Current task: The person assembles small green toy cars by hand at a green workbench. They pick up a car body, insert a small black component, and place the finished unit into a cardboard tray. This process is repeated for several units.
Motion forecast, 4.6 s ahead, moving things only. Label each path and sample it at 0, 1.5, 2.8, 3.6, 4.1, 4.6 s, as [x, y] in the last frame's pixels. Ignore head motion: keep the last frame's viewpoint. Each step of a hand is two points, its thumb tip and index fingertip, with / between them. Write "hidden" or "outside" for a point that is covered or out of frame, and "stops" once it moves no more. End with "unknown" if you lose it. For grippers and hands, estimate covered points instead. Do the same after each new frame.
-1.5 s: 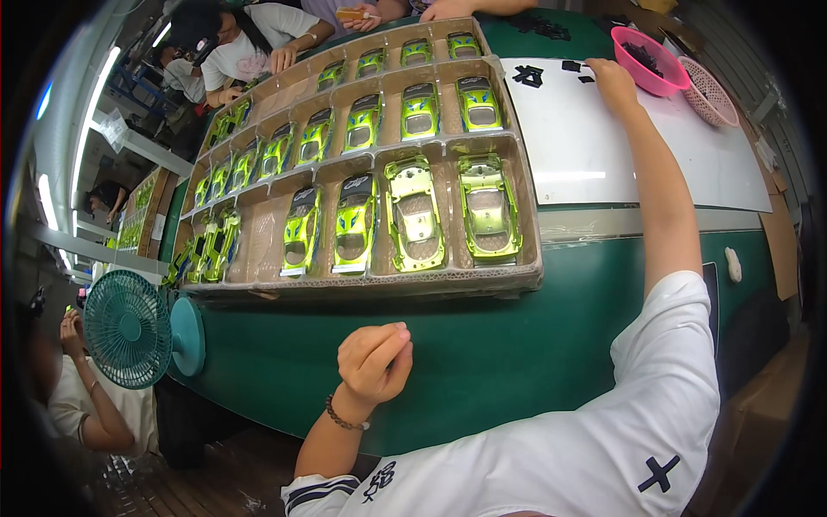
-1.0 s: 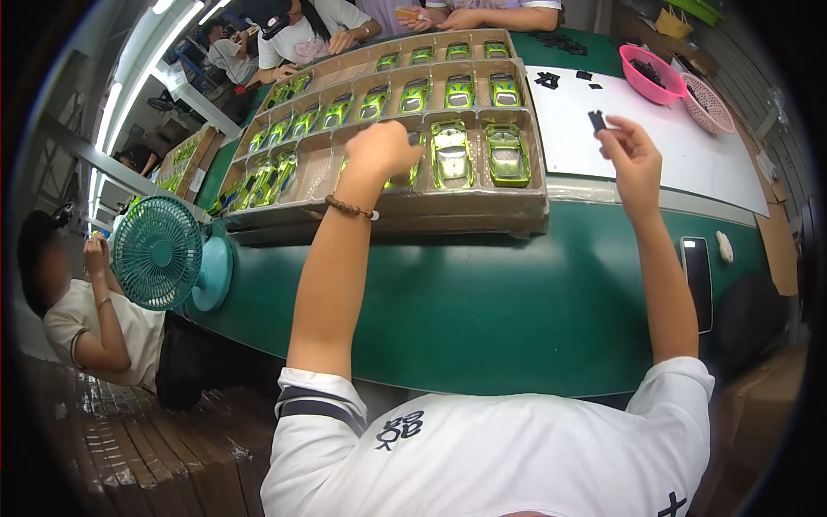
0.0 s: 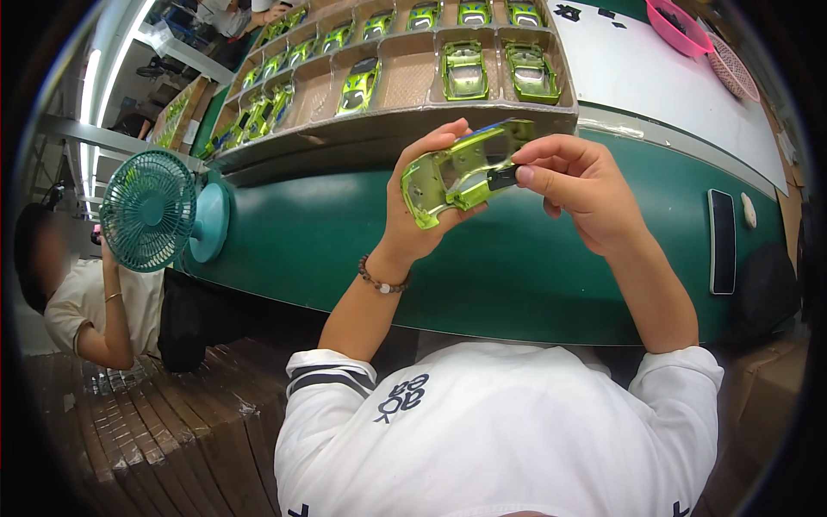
green toy car body: [463, 172] [506, 200] [526, 203] [534, 196] [538, 210] [526, 264]
left hand: [484, 211]/[449, 132] [508, 222]/[513, 181] [516, 230]/[516, 222] [522, 245]/[519, 218] [515, 221]/[518, 204] [500, 252]/[511, 244]
right hand: [522, 176]/[517, 162] [507, 202]/[509, 194] [541, 227]/[547, 228] [551, 220]/[546, 204] [545, 226]/[548, 194] [547, 230]/[543, 200]

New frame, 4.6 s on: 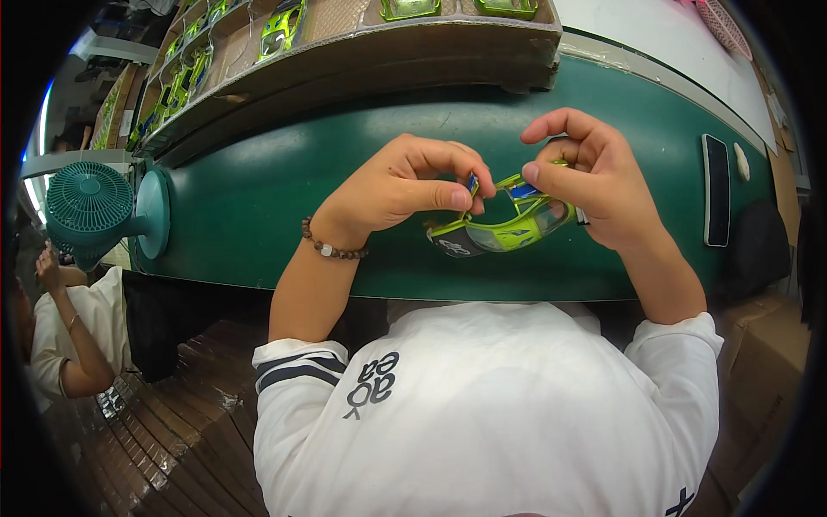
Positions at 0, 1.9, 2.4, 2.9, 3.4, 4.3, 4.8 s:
green toy car body: [504, 217] [504, 167] [508, 162] [517, 198] [504, 156] [507, 166] [511, 183]
left hand: [471, 205]/[483, 194] [481, 220]/[501, 182] [487, 218]/[501, 179] [480, 165]/[510, 162] [492, 209]/[494, 197] [501, 218]/[504, 137] [506, 238]/[500, 148]
right hand: [529, 175]/[520, 137] [542, 189]/[536, 179] [542, 187]/[538, 173] [548, 205]/[550, 157] [519, 217]/[532, 205] [553, 185]/[576, 181] outside

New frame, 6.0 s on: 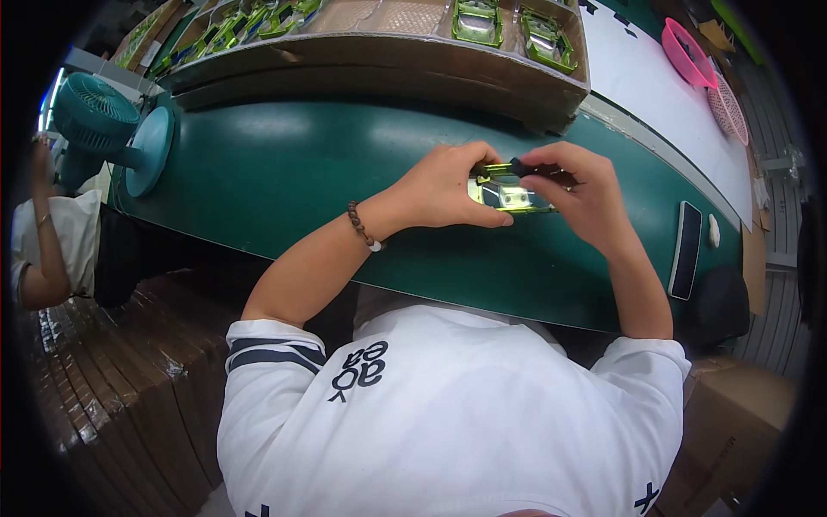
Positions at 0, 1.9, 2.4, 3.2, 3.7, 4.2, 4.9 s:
green toy car body: [509, 189] [506, 207] [507, 208] [509, 223] [522, 195] [535, 179] [528, 197]
left hand: [503, 220]/[496, 171] [495, 186]/[494, 180] [493, 188]/[481, 184] [490, 195]/[500, 175] [498, 227]/[508, 210] [503, 217]/[511, 206] [502, 234]/[489, 217]
right hand: [532, 181]/[526, 162] [521, 184]/[534, 175] [514, 190]/[523, 188] [528, 209]/[524, 174] [556, 190]/[551, 171] [506, 232]/[524, 213] [509, 238]/[530, 248]

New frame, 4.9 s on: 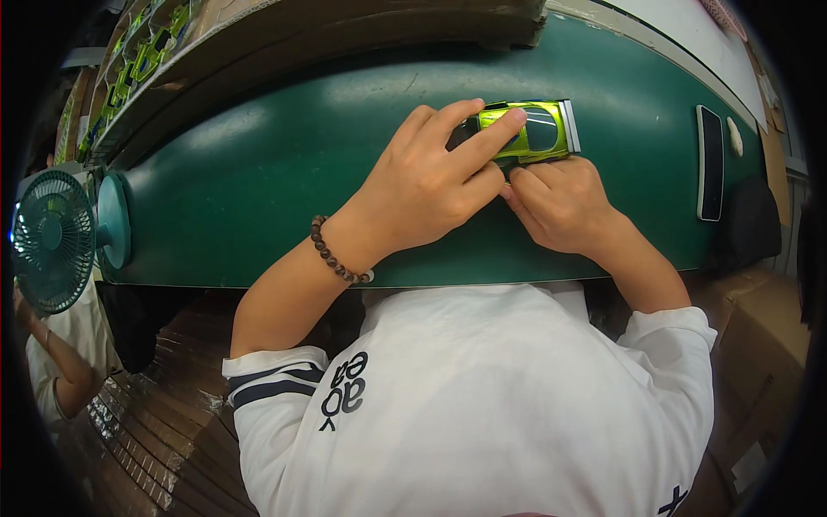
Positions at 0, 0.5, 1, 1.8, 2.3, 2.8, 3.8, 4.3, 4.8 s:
green toy car body: [512, 133] [511, 141] [514, 135] [511, 130] [505, 132] [496, 140] [504, 143] [503, 144] [497, 144]
left hand: [489, 186]/[467, 172] [481, 185]/[466, 181] [485, 187]/[497, 159] [487, 182]/[505, 138] [485, 181]/[495, 125] [485, 189]/[492, 122] [485, 191]/[479, 187] [476, 200]/[487, 180] [483, 193]/[473, 102]
right hand: [500, 188]/[528, 196] [500, 198]/[522, 204] [495, 197]/[511, 187] [493, 192]/[508, 185] [492, 199]/[504, 175] [499, 206]/[506, 177] [515, 208]/[525, 208] [513, 206]/[513, 185] [575, 175]/[584, 123]

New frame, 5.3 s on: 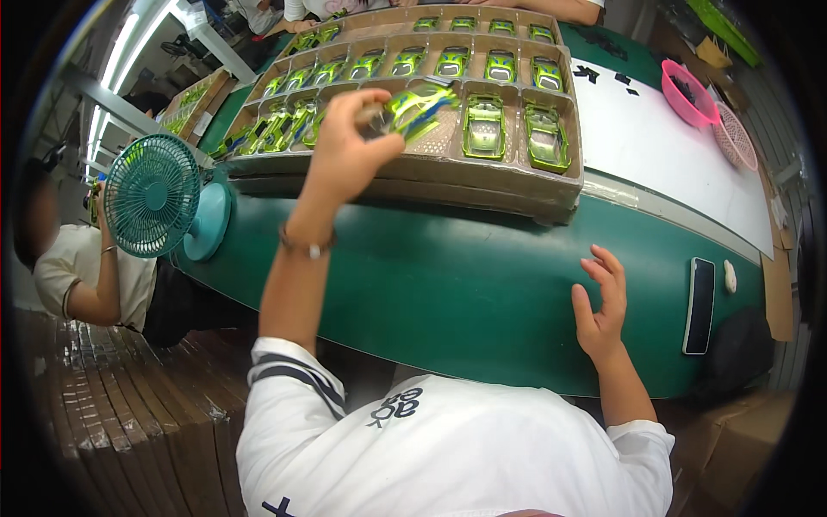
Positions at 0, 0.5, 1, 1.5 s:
green toy car body: [406, 112] [399, 113] [424, 124] [424, 124]
left hand: [399, 139]/[391, 102] [434, 65]/[417, 70] [443, 90]/[433, 84] [429, 222]/[430, 217]
right hand: [575, 288]/[582, 264] [570, 284]/[569, 270] [565, 288]/[574, 300] [687, 290]/[724, 293]

